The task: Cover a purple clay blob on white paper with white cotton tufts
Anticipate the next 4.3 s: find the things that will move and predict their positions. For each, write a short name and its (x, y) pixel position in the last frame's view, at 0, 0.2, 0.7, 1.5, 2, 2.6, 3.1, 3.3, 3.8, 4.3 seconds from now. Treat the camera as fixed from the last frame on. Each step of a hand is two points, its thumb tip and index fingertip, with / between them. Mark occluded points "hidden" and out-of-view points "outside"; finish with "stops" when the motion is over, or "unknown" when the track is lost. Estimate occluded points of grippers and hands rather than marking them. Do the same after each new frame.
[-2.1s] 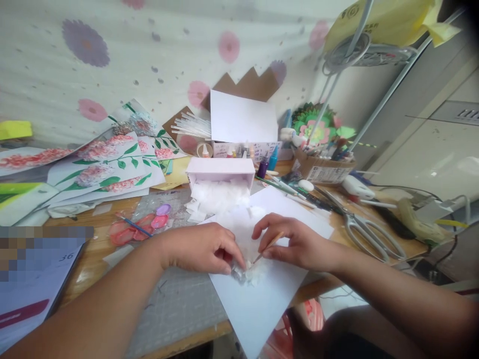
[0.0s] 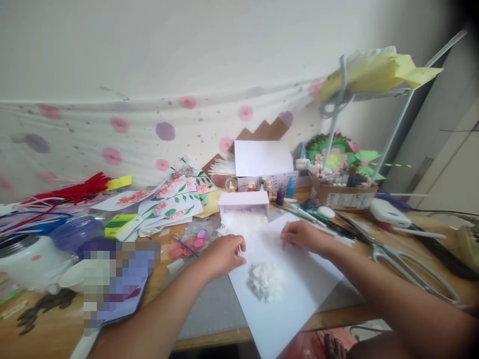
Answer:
thin wooden sculpting stick: (285, 242) (269, 224) (247, 231) (281, 227) (279, 216) (286, 217) (269, 221) (263, 227) (265, 220) (311, 223)
left hand: (241, 261)/(242, 254) (242, 261)/(243, 255) (234, 277)/(235, 260) (254, 237)/(256, 240) (251, 235)/(258, 229) (243, 229)/(255, 226) (250, 234)/(259, 233) (256, 240)/(259, 231) (235, 223)/(242, 214) (246, 241)/(254, 245)
right hand: (279, 234)/(284, 243) (271, 220)/(271, 227) (254, 222)/(251, 228) (281, 224)/(283, 227) (279, 211)/(277, 216) (288, 215)/(287, 221) (274, 220)/(271, 225) (264, 223)/(261, 228) (265, 220)/(264, 224) (306, 223)/(301, 229)

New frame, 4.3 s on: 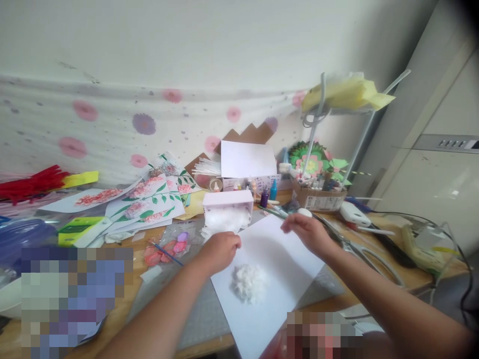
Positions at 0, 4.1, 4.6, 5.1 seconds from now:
thin wooden sculpting stick: (293, 224) (281, 242) (282, 237) (287, 232)
right hand: (289, 225)/(285, 231) (274, 243)/(272, 245) (277, 237)/(272, 242) (286, 225)/(279, 234)

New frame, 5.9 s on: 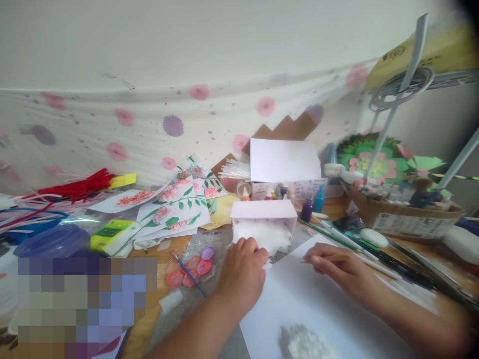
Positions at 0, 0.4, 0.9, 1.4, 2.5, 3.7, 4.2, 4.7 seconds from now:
left hand: (255, 268)/(261, 269) (256, 273)/(262, 274) (255, 266)/(259, 269) (257, 254)/(257, 262) (246, 243)/(250, 250) (247, 243)/(248, 249) (252, 250)/(253, 256) (255, 252)/(255, 259)
right hand: (311, 255)/(310, 268) (312, 260)/(308, 273) (309, 256)/(316, 279) (312, 254)/(319, 279) (313, 256)/(315, 276) (313, 257)/(317, 278) stops

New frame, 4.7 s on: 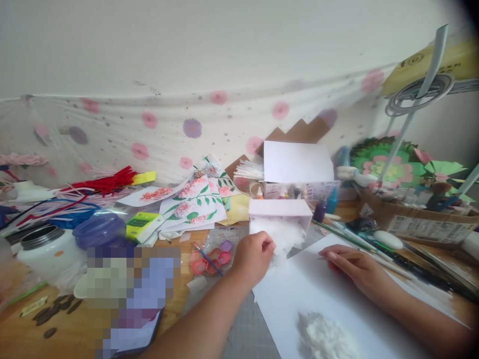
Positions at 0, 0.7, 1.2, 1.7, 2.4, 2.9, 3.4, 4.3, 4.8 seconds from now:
thin wooden sculpting stick: (331, 259) (333, 259) (371, 283) (409, 339) (400, 304) (400, 304) (400, 304) hidden hidden
small dark purple container: hidden hidden hidden hidden hidden hidden (351, 219) (294, 259) (296, 267)
left hand: (273, 245)/(273, 251) (276, 247)/(276, 252) (280, 251)/(279, 258) (281, 259)/(285, 265) (271, 248)/(276, 247) (268, 242)/(273, 238) (282, 247)/(280, 234) (305, 272)/(301, 260) (312, 278)/(294, 272)
right hand: (329, 253)/(332, 273) (330, 251)/(334, 272) (352, 279)/(336, 276) outside (414, 285)/(376, 271) unknown

